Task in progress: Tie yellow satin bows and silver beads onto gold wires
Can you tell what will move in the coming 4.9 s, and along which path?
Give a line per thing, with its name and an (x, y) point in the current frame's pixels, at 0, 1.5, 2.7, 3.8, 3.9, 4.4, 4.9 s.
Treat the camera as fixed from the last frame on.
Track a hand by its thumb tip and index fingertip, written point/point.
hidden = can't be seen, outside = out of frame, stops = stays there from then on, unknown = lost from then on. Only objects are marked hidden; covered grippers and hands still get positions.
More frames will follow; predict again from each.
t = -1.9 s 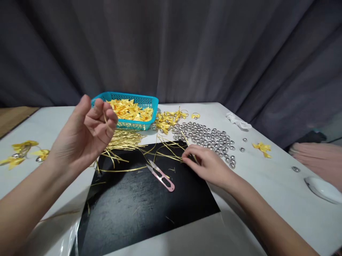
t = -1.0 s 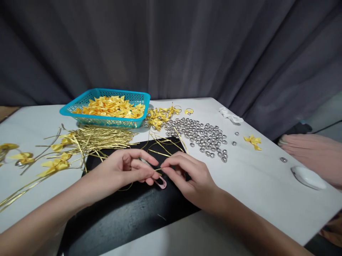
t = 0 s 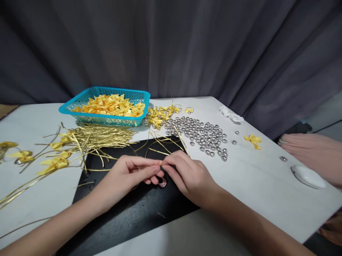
gold wire: (160, 166) (150, 165) (149, 164) (156, 163) (155, 163) (159, 167) (159, 167)
left hand: (163, 168)/(166, 168) (161, 166)/(158, 172) (156, 164)/(157, 168) (158, 156)/(156, 165) (158, 156)/(156, 165) (163, 162)/(160, 175) (161, 161)/(158, 174)
right hand: (167, 164)/(164, 168) (159, 162)/(161, 167) (158, 163)/(161, 167) (164, 164)/(164, 165) (165, 166)/(164, 168) (162, 168)/(160, 174) (165, 166)/(160, 173)

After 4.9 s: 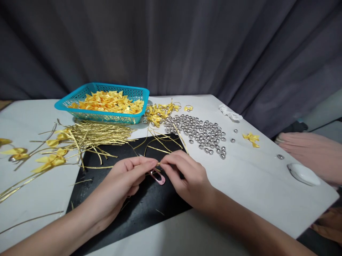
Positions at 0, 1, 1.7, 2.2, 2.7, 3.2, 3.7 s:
gold wire: (158, 164) (159, 157) (156, 163) (160, 158) (158, 161) (158, 157) (151, 161)
left hand: (160, 159)/(157, 171) (159, 155)/(154, 167) (162, 162)/(158, 177) (160, 159)/(160, 171) (160, 160)/(159, 170) (156, 156)/(153, 165) (155, 154)/(150, 165)
right hand: (164, 164)/(159, 171) (172, 153)/(171, 158) (158, 164)/(155, 164) (167, 149)/(170, 153) (161, 160)/(163, 158) (167, 153)/(169, 158) (166, 155)/(166, 159)

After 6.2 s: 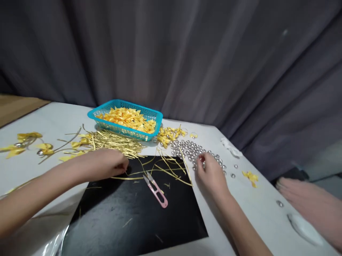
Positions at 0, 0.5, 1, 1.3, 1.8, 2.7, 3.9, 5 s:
gold wire: (130, 173) (130, 172) (131, 171) (132, 171) (134, 165) (134, 165) (139, 170) (137, 167)
yellow satin bow: hidden hidden (141, 126) (143, 158) (144, 146) (144, 149) (143, 162) (140, 154)
left hand: (120, 167)/(118, 176) (125, 164)/(123, 173) (137, 154)/(134, 155) (142, 148)/(145, 150) (141, 141)/(140, 141) (143, 145)/(143, 146) (138, 160)/(133, 167) (139, 150)/(131, 158)
right hand: (198, 159)/(196, 160) (136, 127)/(138, 124) (136, 129)/(142, 140) (136, 167)/(152, 173) (149, 141)/(149, 144) (148, 145)/(149, 148) (147, 157)/(150, 160) (145, 149)/(147, 151)

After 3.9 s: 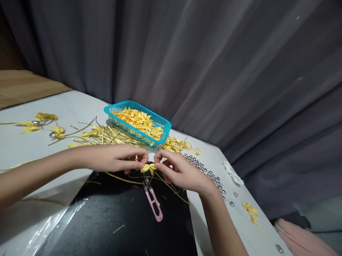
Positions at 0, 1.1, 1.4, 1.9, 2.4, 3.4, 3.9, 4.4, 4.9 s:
gold wire: (144, 175) (143, 172) (143, 169) (135, 151) (137, 150) (140, 169) (141, 170) (143, 175) (143, 175)
yellow satin bow: (149, 168) (148, 159) (149, 153) (146, 135) (146, 134) (151, 154) (147, 158) (160, 152) (152, 160)
left hand: (145, 165)/(138, 171) (149, 155)/(138, 161) (147, 148)/(142, 151) (141, 134)/(142, 132) (141, 135)/(142, 137) (151, 158)/(152, 162) (151, 160)/(151, 166) (156, 163)/(154, 158) (160, 175)/(158, 171)
right hand: (154, 164)/(157, 168) (153, 155)/(154, 157) (154, 149)/(154, 152) (130, 169)/(127, 172) (133, 166)/(132, 166) (149, 151)/(152, 154) (150, 156)/(147, 156) (170, 141)/(169, 144) (156, 150)/(153, 151)

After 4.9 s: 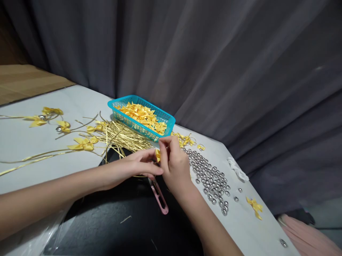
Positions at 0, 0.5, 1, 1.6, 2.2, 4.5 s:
yellow satin bow: (158, 154) (161, 147) (156, 141) (157, 142) (157, 142) (160, 151)
left hand: (167, 170)/(164, 165) (165, 148)/(155, 159) (159, 140)/(153, 153) (159, 141)/(153, 154) (158, 142)/(152, 155) (143, 164)/(169, 169)
right hand: (161, 145)/(158, 146) (175, 140)/(169, 139) (170, 148)/(162, 147) (170, 147)/(162, 147) (171, 147)/(163, 147) (159, 160)/(161, 149)

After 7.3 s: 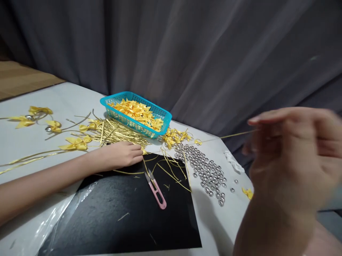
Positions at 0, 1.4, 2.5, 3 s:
gold wire: hidden (144, 163) (136, 186) (136, 187)
left hand: (133, 154)/(135, 160) (155, 140)/(144, 156) (159, 148)/(144, 163) (160, 148)/(143, 164)

